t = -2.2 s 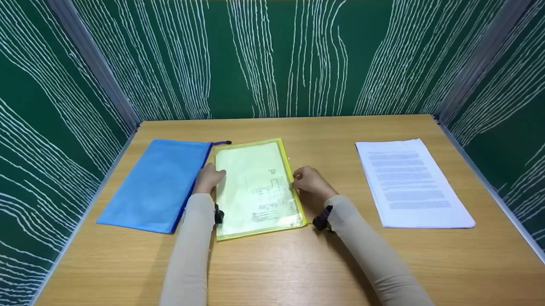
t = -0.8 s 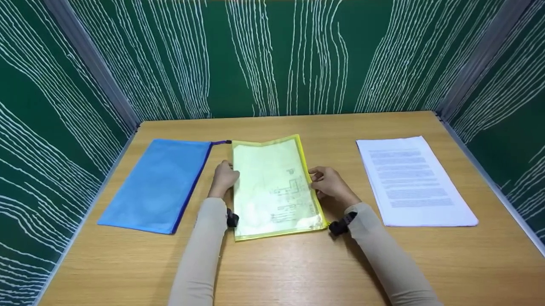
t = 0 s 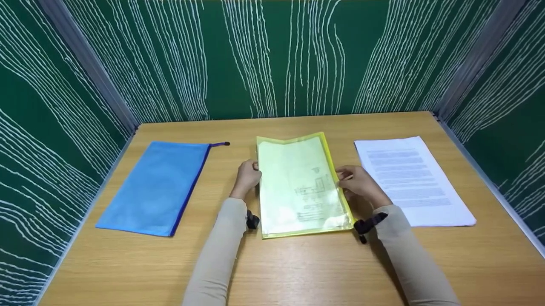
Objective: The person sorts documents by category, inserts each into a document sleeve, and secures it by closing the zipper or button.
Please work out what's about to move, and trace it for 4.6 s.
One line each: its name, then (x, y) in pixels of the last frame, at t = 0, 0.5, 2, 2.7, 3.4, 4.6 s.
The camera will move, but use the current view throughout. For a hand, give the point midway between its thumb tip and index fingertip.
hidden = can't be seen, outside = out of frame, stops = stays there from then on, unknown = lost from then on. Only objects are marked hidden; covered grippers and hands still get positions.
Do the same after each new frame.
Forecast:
yellow zippered document sleeve: (301, 185) (316, 185) (324, 186) stops
left hand: (269, 169) (280, 171) (284, 165) (256, 163) (219, 166) (209, 174)
right hand: (347, 175) (363, 176) (373, 177) (388, 167) (420, 165) (444, 178)

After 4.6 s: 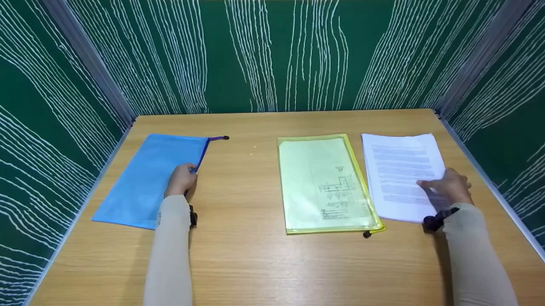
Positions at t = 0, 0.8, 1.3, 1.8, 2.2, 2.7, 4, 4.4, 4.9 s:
blue zippered document sleeve: (155, 179) (154, 179) (164, 178) (176, 178) (188, 179) (200, 179) (217, 180) (222, 179) (221, 179)
stack of white printed papers: (406, 176) (407, 174) (404, 171) (402, 168) (391, 167) (381, 166) (350, 163) (335, 165) (318, 170)
left hand: (208, 168) (207, 169) (217, 167) (229, 168) (240, 168) (252, 168) (264, 165) (269, 163) (269, 163)
right hand: (444, 177) (461, 172) unknown

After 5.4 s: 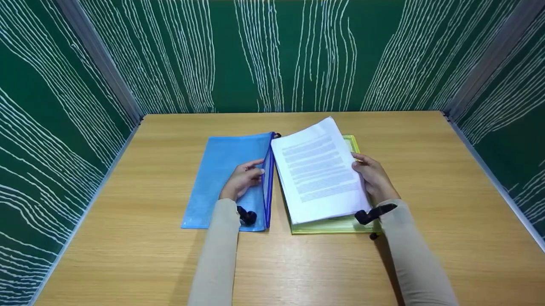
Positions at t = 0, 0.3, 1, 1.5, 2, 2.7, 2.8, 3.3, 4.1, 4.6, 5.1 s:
blue zippered document sleeve: (227, 178) (227, 179) (227, 178) (228, 179) (228, 179) (229, 180) (229, 180) (230, 181) (235, 181) stops
stack of white printed papers: (318, 173) (315, 173) (308, 173) (303, 175) (300, 177) (296, 177) (296, 177) (293, 178) (287, 180) (283, 181) (281, 182)
left hand: (275, 163) (275, 164) (276, 164) (276, 164) (277, 165) (278, 165) (278, 165) (279, 165) (284, 166) stops
right hand: (362, 158) (358, 157) (349, 161) (344, 164) (342, 166) (339, 167) (339, 167) (335, 170) (328, 172) (321, 174) (317, 173)

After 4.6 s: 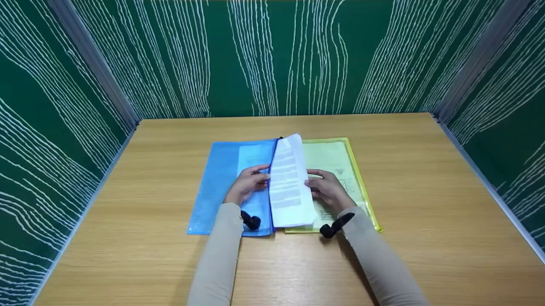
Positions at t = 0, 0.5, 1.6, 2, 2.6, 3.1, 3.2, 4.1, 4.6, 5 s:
blue zippered document sleeve: (233, 184) (234, 184) (239, 185) (240, 185) (241, 184) stops
left hand: (281, 168) (282, 168) (285, 166) (286, 167) (287, 167) (287, 167) (287, 167) (291, 170) (294, 172) (292, 165)
right hand: (315, 175) (312, 175) (299, 176) (295, 178) (291, 179) (289, 179) (288, 180) (293, 181) (301, 175) (308, 164)

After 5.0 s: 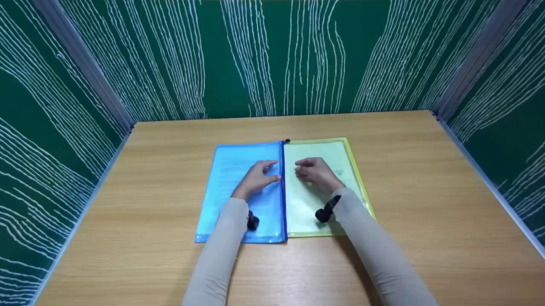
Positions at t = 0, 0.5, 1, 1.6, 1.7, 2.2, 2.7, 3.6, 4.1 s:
right hand: (306, 165) (308, 155) (304, 145) (297, 141) (297, 142) (301, 149) (313, 148) (309, 154) (309, 157)

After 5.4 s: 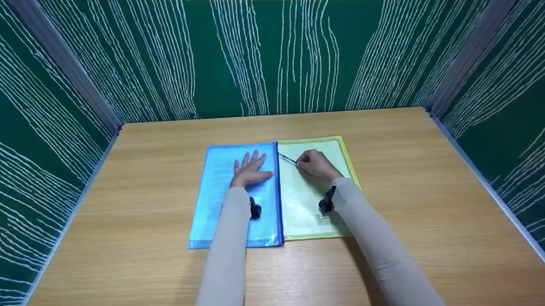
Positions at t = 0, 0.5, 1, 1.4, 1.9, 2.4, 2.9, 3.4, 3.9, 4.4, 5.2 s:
right hand: (308, 163) (309, 166) (310, 169) (310, 170) (310, 171) (310, 174) (310, 177) (307, 172) (308, 176) (308, 178) (309, 181)

